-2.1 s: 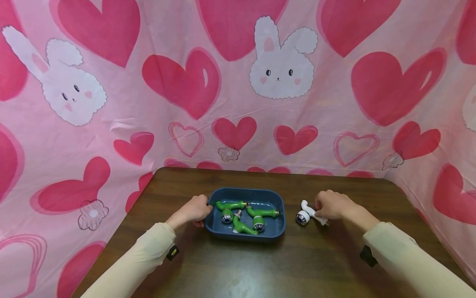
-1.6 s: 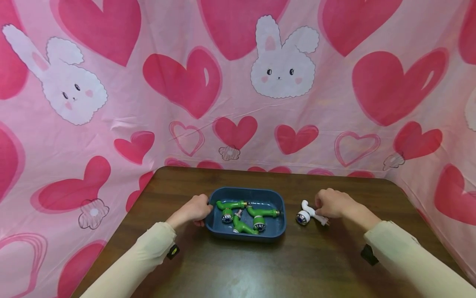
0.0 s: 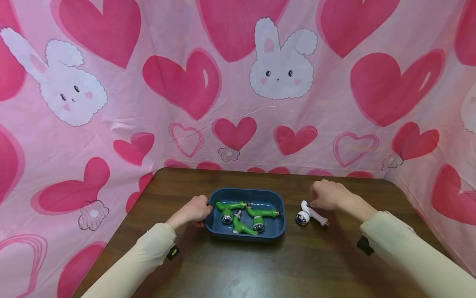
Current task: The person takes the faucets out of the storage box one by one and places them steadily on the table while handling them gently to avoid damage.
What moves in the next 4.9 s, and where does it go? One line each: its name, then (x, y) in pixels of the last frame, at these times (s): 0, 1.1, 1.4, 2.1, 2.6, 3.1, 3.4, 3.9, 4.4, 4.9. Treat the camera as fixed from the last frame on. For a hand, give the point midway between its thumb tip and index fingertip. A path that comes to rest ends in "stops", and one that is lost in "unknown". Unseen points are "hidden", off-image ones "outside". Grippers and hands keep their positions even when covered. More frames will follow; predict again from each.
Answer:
right hand: (314, 206) (307, 201) (304, 200) (300, 198) (297, 199) (293, 199) (291, 199) (288, 199) (285, 200) (282, 199)

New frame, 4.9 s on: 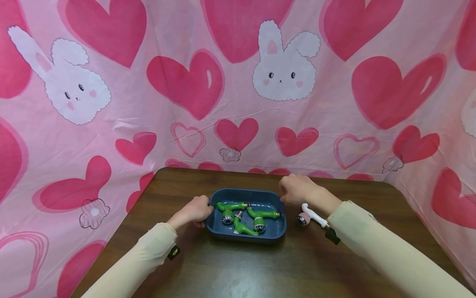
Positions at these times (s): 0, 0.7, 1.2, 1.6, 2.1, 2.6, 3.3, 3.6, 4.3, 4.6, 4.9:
right hand: (283, 200) (277, 200) (273, 201) (269, 201) (266, 202) (263, 202) (260, 205) (262, 207) (264, 207) stops

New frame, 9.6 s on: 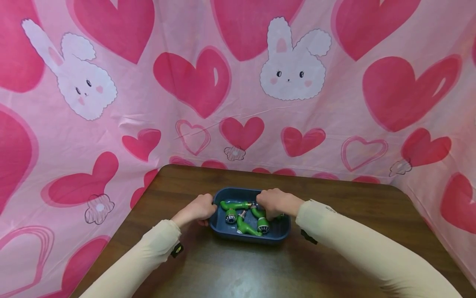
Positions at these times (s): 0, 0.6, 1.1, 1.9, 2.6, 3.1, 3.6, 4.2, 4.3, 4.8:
green faucet with chrome knob: (263, 216) (263, 216) (263, 215) (264, 211) (265, 211) (266, 210) (267, 209) (270, 208) (271, 207) (276, 206)
right hand: (268, 217) (268, 217) (269, 216) (269, 214) (270, 213) (273, 212) (273, 211) (278, 209) (279, 207) (284, 207)

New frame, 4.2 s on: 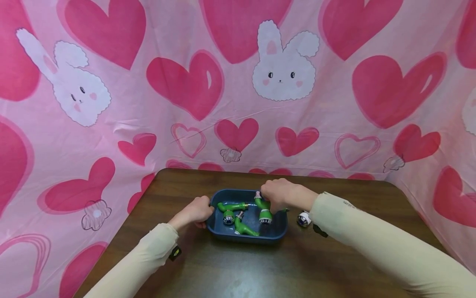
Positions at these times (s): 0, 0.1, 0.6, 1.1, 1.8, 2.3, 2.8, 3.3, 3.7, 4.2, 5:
green faucet with chrome knob: (266, 208) (266, 207) (271, 206) (276, 206) (281, 206) (283, 206) (286, 205) (289, 205) (292, 206) (296, 209) (301, 210)
right hand: (273, 209) (274, 207) (279, 207) (283, 207) (288, 209) (292, 208) (294, 208) (298, 207) (302, 210) (306, 213) (309, 214)

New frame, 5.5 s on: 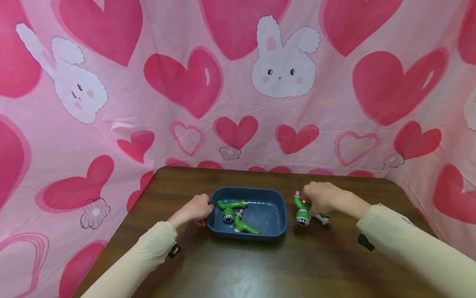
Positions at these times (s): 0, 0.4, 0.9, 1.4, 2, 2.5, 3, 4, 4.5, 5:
green faucet with chrome knob: (304, 209) (307, 209) (310, 210) (315, 212) (319, 213) (322, 214) (327, 214) (332, 215) (332, 216) (336, 216)
right hand: (310, 213) (315, 214) (319, 215) (325, 217) (328, 219) (333, 220) (338, 220) (343, 220) (344, 221) (348, 222)

